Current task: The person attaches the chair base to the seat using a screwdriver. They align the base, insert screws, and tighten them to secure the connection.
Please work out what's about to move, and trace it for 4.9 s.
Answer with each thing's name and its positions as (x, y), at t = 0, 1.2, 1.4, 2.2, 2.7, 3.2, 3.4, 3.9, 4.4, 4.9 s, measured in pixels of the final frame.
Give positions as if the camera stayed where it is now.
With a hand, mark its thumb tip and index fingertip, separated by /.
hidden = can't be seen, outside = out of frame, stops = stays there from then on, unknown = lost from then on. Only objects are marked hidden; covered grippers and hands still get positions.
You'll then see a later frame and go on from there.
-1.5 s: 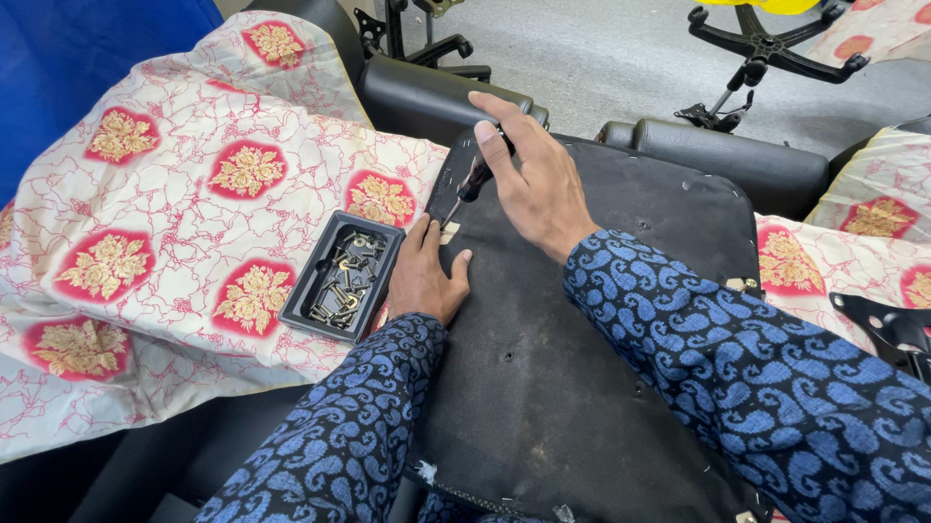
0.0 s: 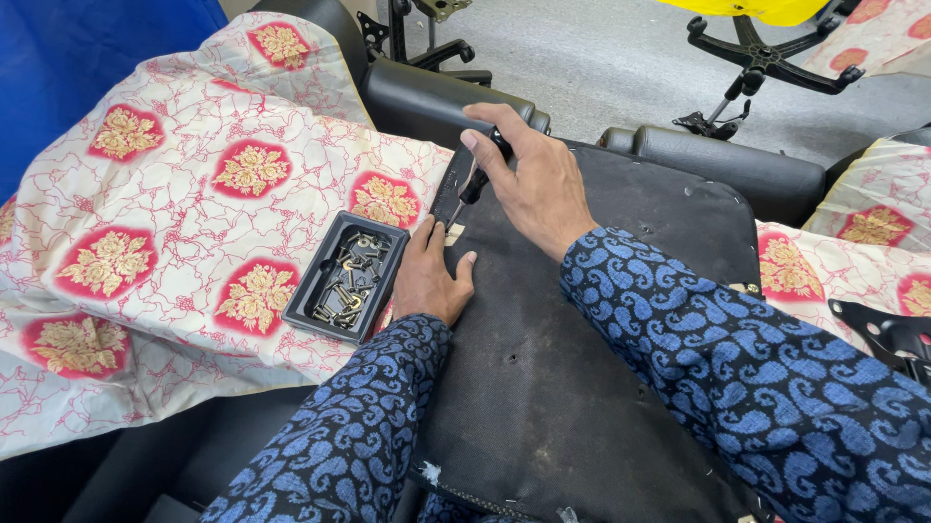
black-handled screwdriver: (473, 186) (462, 185) (460, 184) (452, 185) (450, 185) (457, 185) (455, 184) (461, 184) (484, 205) (750, 257)
left hand: (469, 257)/(435, 224) (470, 257)/(436, 222) (469, 256)/(436, 222) (469, 257)/(435, 222) (467, 259)/(434, 223) (468, 258)/(435, 223) (470, 259)/(436, 224) (467, 259)/(434, 224) (461, 247)/(441, 222) (658, 290)/(642, 282)
right hand: (469, 136)/(472, 108) (449, 128)/(457, 116) (472, 124)/(456, 98) (453, 143)/(461, 77) (458, 124)/(455, 73) (473, 130)/(460, 82) (457, 129)/(454, 90) (458, 136)/(469, 124) (492, 191)/(508, 164) (813, 213)/(844, 205)

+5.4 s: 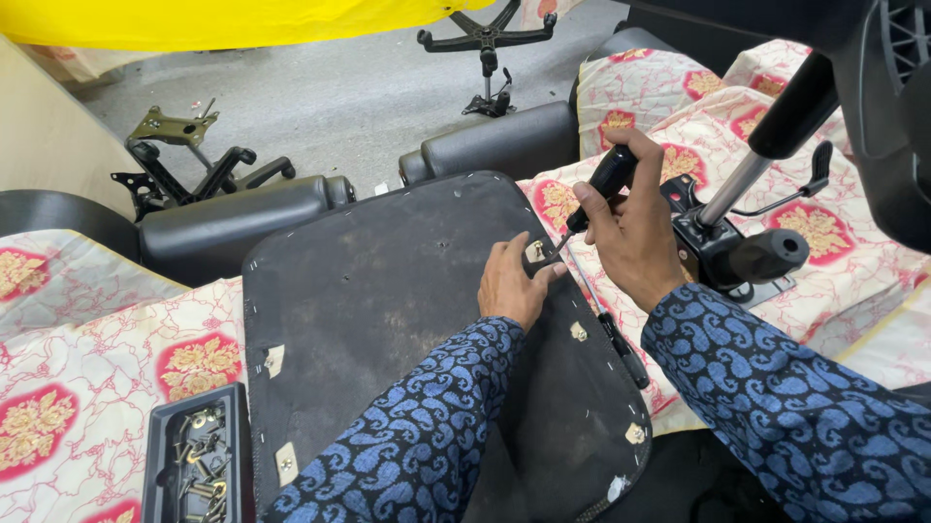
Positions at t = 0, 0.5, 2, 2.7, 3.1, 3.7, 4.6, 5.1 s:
black-handled screwdriver: (585, 212) (582, 203) (561, 188) (553, 190) (565, 195) stops
left hand: (560, 265)/(524, 235) (547, 255)/(542, 249) (543, 255)/(538, 242) (557, 286)/(538, 253) (557, 302)/(537, 257) (559, 299)/(534, 252) stops
right hand: (579, 188)/(617, 132) (582, 177)/(618, 131) (571, 153)/(576, 103) (548, 162)/(547, 114) (575, 163)/(578, 117) (583, 158)/(591, 108) (574, 149)/(579, 103) (581, 148)/(580, 109)

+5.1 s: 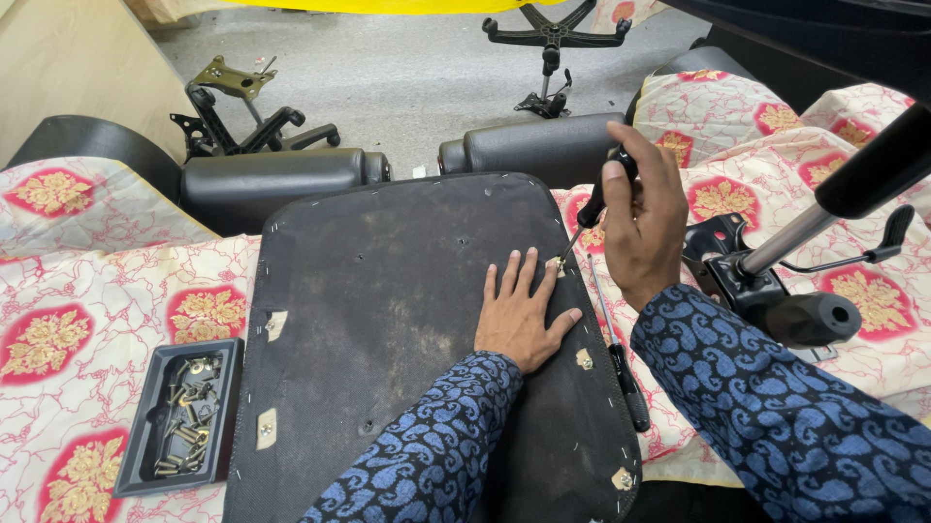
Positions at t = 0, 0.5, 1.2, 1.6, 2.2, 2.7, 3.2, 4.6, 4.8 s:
right hand: (611, 166)/(613, 127) (608, 153)/(604, 124) (603, 183)/(611, 135) (601, 171)/(601, 132) (611, 168)/(615, 119) (619, 164)/(615, 116) (604, 156)/(596, 116) (596, 154)/(603, 131) (630, 161)/(623, 117)

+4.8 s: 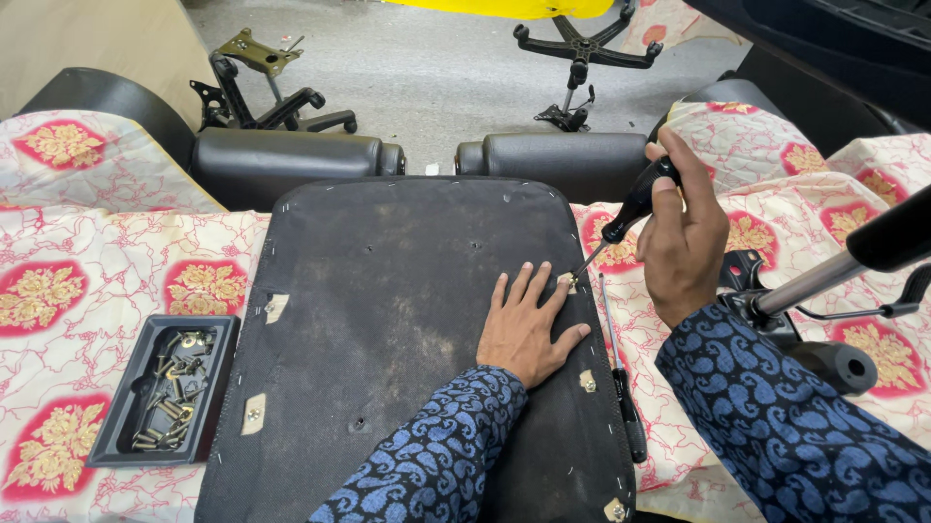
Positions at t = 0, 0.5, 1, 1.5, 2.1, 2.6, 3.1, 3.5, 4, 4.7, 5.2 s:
black-handled screwdriver: (618, 225) (616, 223) (615, 224) (619, 226) (614, 230) (611, 231) (608, 241) (603, 243) (609, 243) stops
left hand: (587, 329)/(565, 276) (587, 328)/(564, 278) (589, 330)/(564, 279) (589, 331)/(565, 280) (587, 333)/(565, 281) (581, 343)/(564, 279) (576, 353)/(561, 286) (576, 353)/(559, 288) (574, 358)/(550, 285) (549, 355)/(542, 292) (549, 355)/(541, 293)
right hand: (661, 186)/(660, 140) (662, 183)/(655, 139) (655, 187)/(655, 142) (668, 181)/(659, 138) (656, 188)/(648, 150) (650, 185)/(654, 148) (643, 202)/(649, 164) (608, 206)/(624, 185) (629, 217)/(651, 185) (632, 205)/(650, 192) (637, 206)/(648, 181)

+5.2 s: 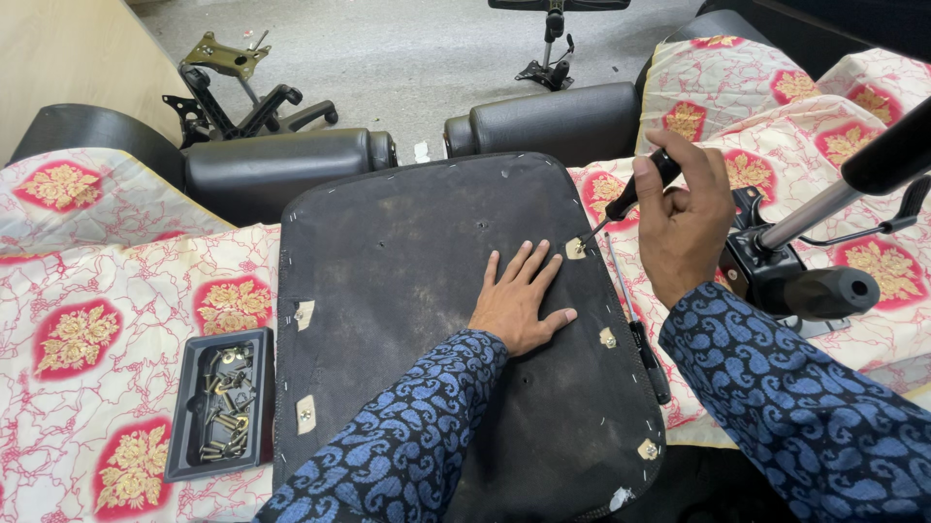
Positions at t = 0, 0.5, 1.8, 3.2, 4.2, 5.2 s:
right hand: (643, 163)/(650, 137) (652, 161)/(649, 131) (625, 158)/(639, 149) (669, 158)/(659, 114) (661, 146)/(646, 119) (613, 159)/(624, 136)

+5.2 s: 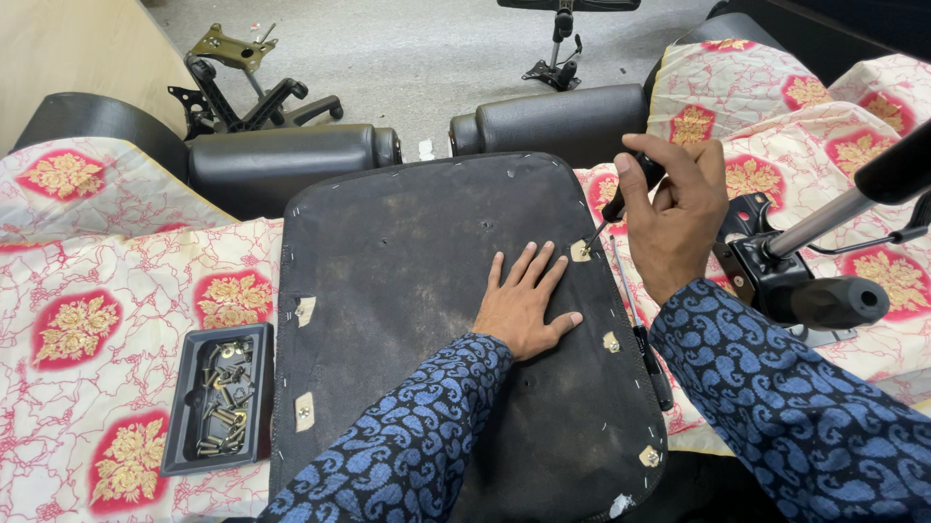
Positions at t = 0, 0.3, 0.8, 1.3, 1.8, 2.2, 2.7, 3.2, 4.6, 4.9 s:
right hand: (619, 160)/(631, 137) (650, 151)/(637, 128) (635, 159)/(642, 138) (635, 163)/(646, 130) (639, 162)/(644, 126) (660, 158)/(651, 120) (650, 154)/(643, 121) (652, 146)/(647, 127) (654, 161)/(653, 118) (642, 150)/(639, 129)

